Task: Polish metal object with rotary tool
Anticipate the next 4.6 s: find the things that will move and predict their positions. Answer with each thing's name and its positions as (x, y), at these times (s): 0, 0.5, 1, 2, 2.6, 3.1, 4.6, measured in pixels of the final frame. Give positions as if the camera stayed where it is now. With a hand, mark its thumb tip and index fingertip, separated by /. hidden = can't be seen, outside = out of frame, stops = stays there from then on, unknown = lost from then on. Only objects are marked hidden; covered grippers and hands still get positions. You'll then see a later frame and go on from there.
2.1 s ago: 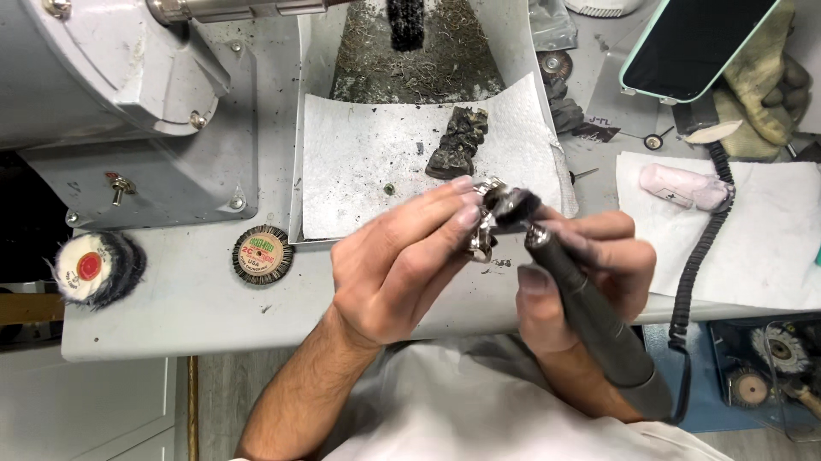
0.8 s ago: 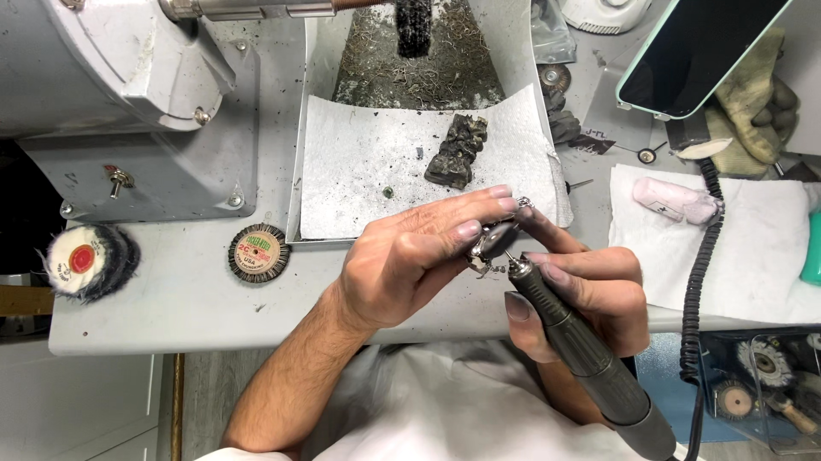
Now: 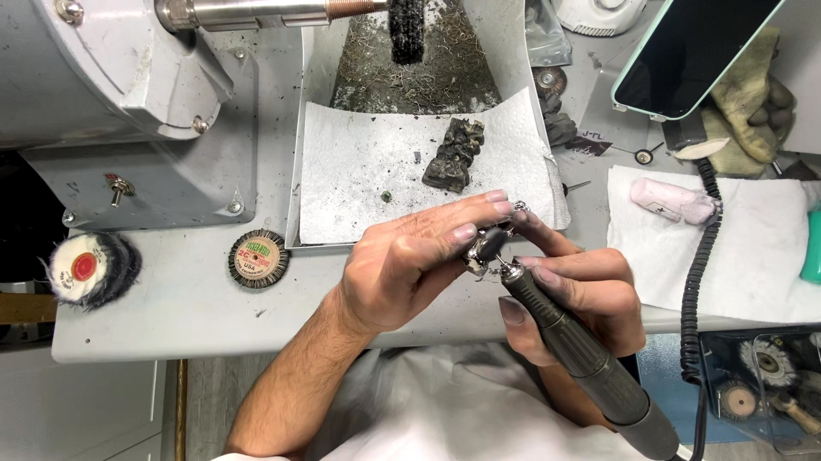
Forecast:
silver grim reaper pendant: (488, 245) (485, 245) (486, 245) (487, 240) (464, 236) (466, 236) (452, 234)
gray corded rotary tool with polishing wheel: (581, 355) (583, 351) (588, 353) (591, 337) (580, 328) (586, 322) (561, 328)
left hand: (469, 259)/(466, 236) (466, 260)/(462, 239) (469, 262)/(466, 239) (476, 258)/(462, 237) (479, 241)/(461, 213) (476, 242)/(458, 216) (468, 234)/(452, 209)
right hand: (514, 299)/(549, 276) (518, 301)/(547, 278) (522, 302)/(552, 279) (541, 294)/(570, 273) (520, 279)/(549, 260) (515, 273)/(543, 249) (492, 277)/(527, 254)

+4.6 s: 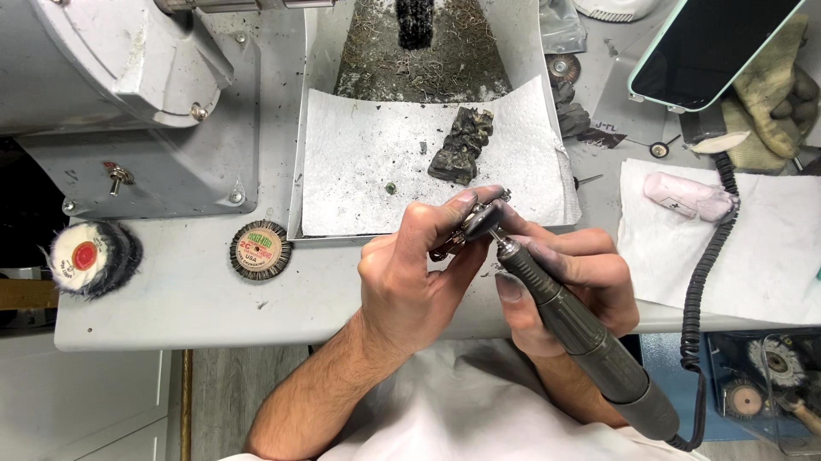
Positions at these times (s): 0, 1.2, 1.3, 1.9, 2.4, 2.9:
silver grim reaper pendant: (463, 229) (471, 229) (471, 229) (483, 229) (483, 234) (498, 230)
gray corded rotary tool with polishing wheel: (577, 330) (587, 326) (585, 326) (616, 316) (644, 295) (658, 293)
left hand: (480, 229)/(464, 204) (483, 230)/(463, 220) (480, 231)/(464, 217) (487, 246)/(460, 225) (479, 257)/(442, 235) (479, 244)/(435, 214)
right hand: (505, 276)/(543, 252) (522, 275)/(559, 253) (523, 274)/(557, 254) (576, 273)/(611, 265) (603, 247)/(646, 238) (628, 238)/(668, 214)

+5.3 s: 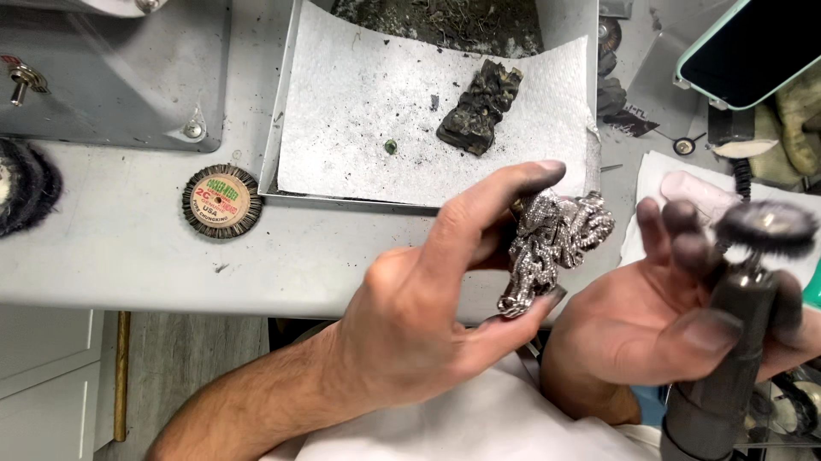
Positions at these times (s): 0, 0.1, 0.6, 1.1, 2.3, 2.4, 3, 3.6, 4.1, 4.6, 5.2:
silver grim reaper pendant: (549, 243) (553, 244) (558, 272) (561, 275) (548, 276) (546, 275) (562, 300) (559, 308) (559, 315) stops
gray corded rotary tool with polishing wheel: (729, 359) (693, 353) (657, 354) (651, 351) (629, 354) (626, 357) (689, 394) (699, 404) (701, 400) (685, 372) (687, 369)
left hand: (556, 296)/(521, 174) (568, 295)/(525, 178) (595, 331)/(540, 192) (575, 299)/(538, 203) (573, 315)/(529, 203) (570, 317)/(529, 202) (560, 391)/(543, 224) (552, 412)/(548, 224) (565, 395)/(558, 239) stops
right hand: (726, 326)/(784, 298) (701, 333)/(767, 324) (645, 331)/(675, 287) (636, 329)/(652, 302) (609, 333)/(639, 311) (609, 339)/(634, 313) (670, 367)/(699, 365) (682, 390)/(717, 383) (694, 397)/(723, 369) (681, 388)/(698, 335) (682, 384)/(703, 333)

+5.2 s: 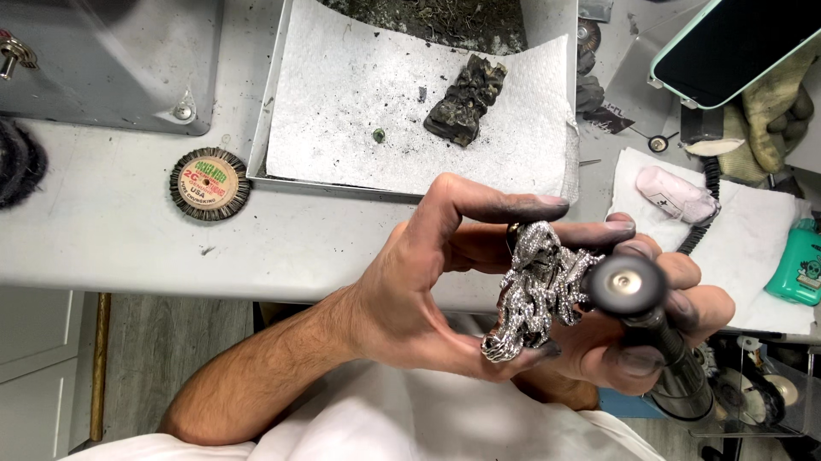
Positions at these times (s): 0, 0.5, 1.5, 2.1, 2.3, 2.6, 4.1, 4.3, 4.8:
silver grim reaper pendant: (538, 289) (533, 276) (509, 214) (492, 186) (491, 185) (490, 182) (492, 184) (492, 186) (487, 179)
gray corded rotary tool with polishing wheel: (658, 343) (706, 331) (604, 338) (619, 271) (615, 268) (615, 265) (611, 262) (612, 265) (611, 269)
left hand: (544, 365)/(539, 214) (528, 367)/(516, 202) (550, 264)/(415, 144) (531, 252)/(473, 137) (528, 242)/(471, 136) (528, 236)/(468, 132) (527, 232)/(472, 125) (529, 232)/(471, 128) (527, 228)/(463, 122)
right hand: (654, 358)/(673, 309) (705, 349)/(747, 293) (581, 340)/(597, 301) (594, 271)/(583, 245) (587, 261)/(574, 236) (581, 260)/(570, 236) (575, 257)/(565, 234) (572, 257)/(565, 237) (564, 270)/(555, 244)

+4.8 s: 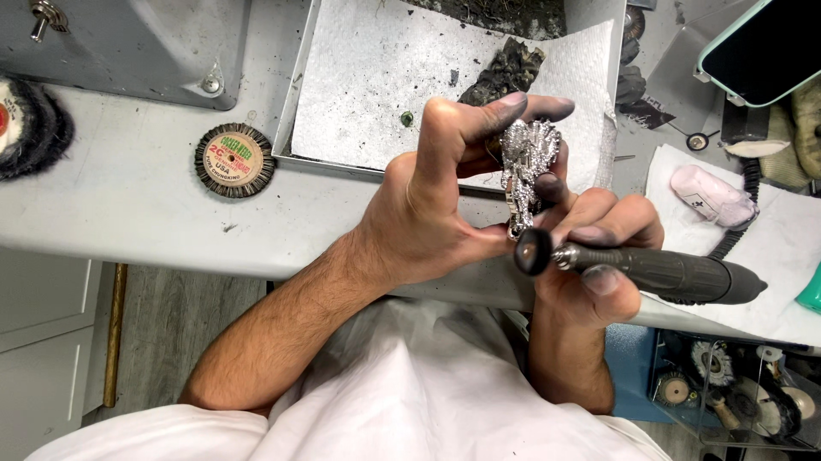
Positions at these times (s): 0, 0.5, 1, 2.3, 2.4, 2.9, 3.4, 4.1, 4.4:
silver grim reaper pendant: (526, 169) (520, 169) (524, 171) (537, 213) (530, 201) (520, 144) (520, 124) (502, 137) (522, 188)
gray corded rotary tool with polishing wheel: (649, 270) (638, 269) (641, 270) (739, 282) (736, 279) (676, 288) (674, 267) (677, 276) (657, 272)
left hand: (562, 222)/(507, 106) (559, 236)/(476, 140) (562, 237)/(478, 142) (527, 273)/(555, 138) (496, 214)/(552, 133) (482, 112)/(557, 86) (466, 108)/(523, 41) (482, 141)/(507, 86) (544, 222)/(522, 123)
right hand: (598, 268)/(589, 241) (612, 265)/(604, 237) (607, 267)/(601, 239) (733, 294)/(713, 259) (723, 291)/(705, 257) (643, 251)/(677, 238) (644, 212)/(664, 208) (644, 239)/(666, 221) (632, 249)/(670, 225)

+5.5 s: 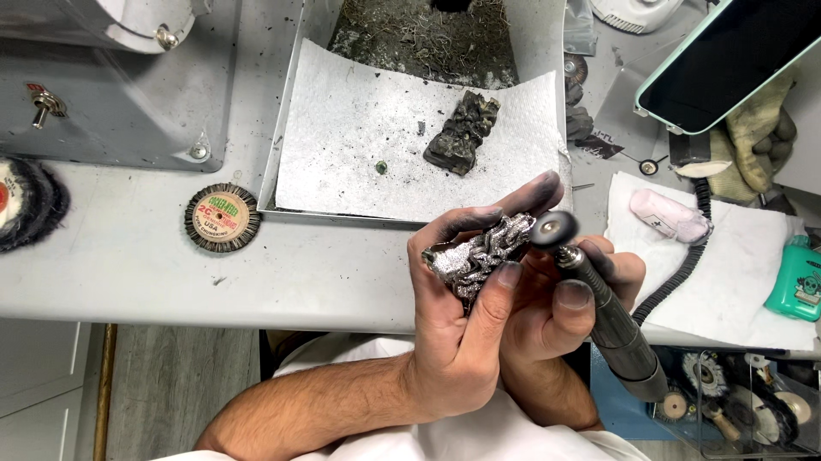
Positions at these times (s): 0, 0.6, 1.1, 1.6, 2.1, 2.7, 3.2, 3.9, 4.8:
silver grim reaper pendant: (477, 256) (472, 248) (472, 242) (468, 241) (468, 230) (464, 225) (443, 231) (472, 276) (705, 263)
gray corded rotary tool with polishing wheel: (605, 314) (605, 311) (604, 305) (597, 310) (605, 293) (606, 296) (683, 299) outside outside
left hand: (504, 272)/(488, 224) (501, 266)/(483, 214) (501, 262)/(483, 211) (500, 260)/(478, 206) (495, 254)/(478, 199) (486, 248)/(472, 187) (404, 199)/(469, 192) (492, 264)/(493, 270) (736, 295)/(687, 254)
right hand: (578, 289)/(597, 272) (574, 285)/(591, 270) (574, 277)/(602, 260) (562, 278)/(578, 264) (578, 272)/(607, 247) (576, 270)/(583, 249) (648, 277)/(622, 265) (798, 306)/(776, 328) (789, 386)/(760, 389)

